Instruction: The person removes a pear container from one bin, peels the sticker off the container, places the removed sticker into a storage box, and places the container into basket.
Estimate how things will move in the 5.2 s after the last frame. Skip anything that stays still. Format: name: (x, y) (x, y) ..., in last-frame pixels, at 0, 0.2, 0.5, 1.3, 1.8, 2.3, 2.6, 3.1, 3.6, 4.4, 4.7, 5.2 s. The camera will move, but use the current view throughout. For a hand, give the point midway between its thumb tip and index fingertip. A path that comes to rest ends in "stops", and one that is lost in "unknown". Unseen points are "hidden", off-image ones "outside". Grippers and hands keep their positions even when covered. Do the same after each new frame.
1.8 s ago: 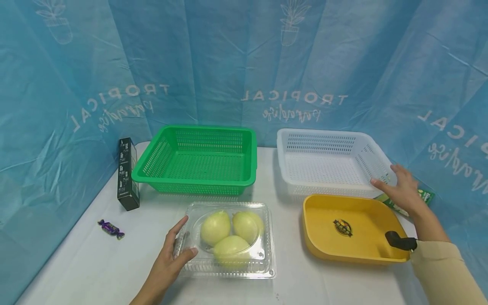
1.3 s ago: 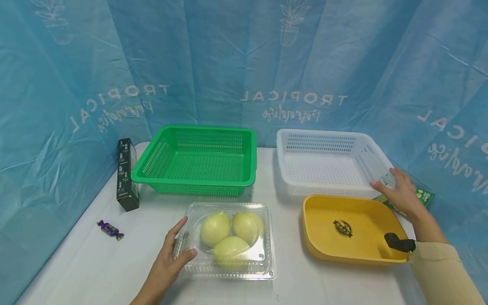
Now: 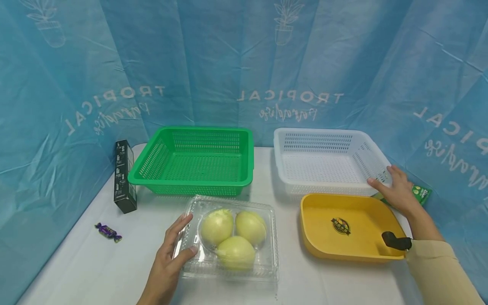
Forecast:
clear plastic container of pears: (229, 237) (230, 236) (230, 236) (232, 225) (240, 205) (252, 187) (263, 177) (275, 168) (283, 161) (299, 154) (302, 153) (307, 151)
left hand: (191, 229) (192, 229) (191, 228) (187, 213) (193, 193) (207, 176) (218, 167) (232, 157) (240, 150) (258, 143) (263, 141) (270, 139)

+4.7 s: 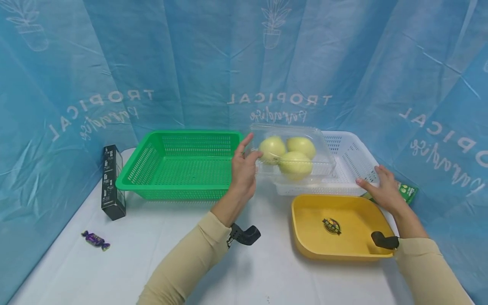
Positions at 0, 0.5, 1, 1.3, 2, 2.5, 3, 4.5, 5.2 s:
clear plastic container of pears: (291, 154) (296, 153) (300, 152) (302, 151) (304, 156) (304, 159) (305, 160) (313, 166) (314, 166)
left hand: (253, 143) (260, 141) (268, 140) (273, 140) (285, 143) (289, 145) (291, 146) (287, 155) (286, 159)

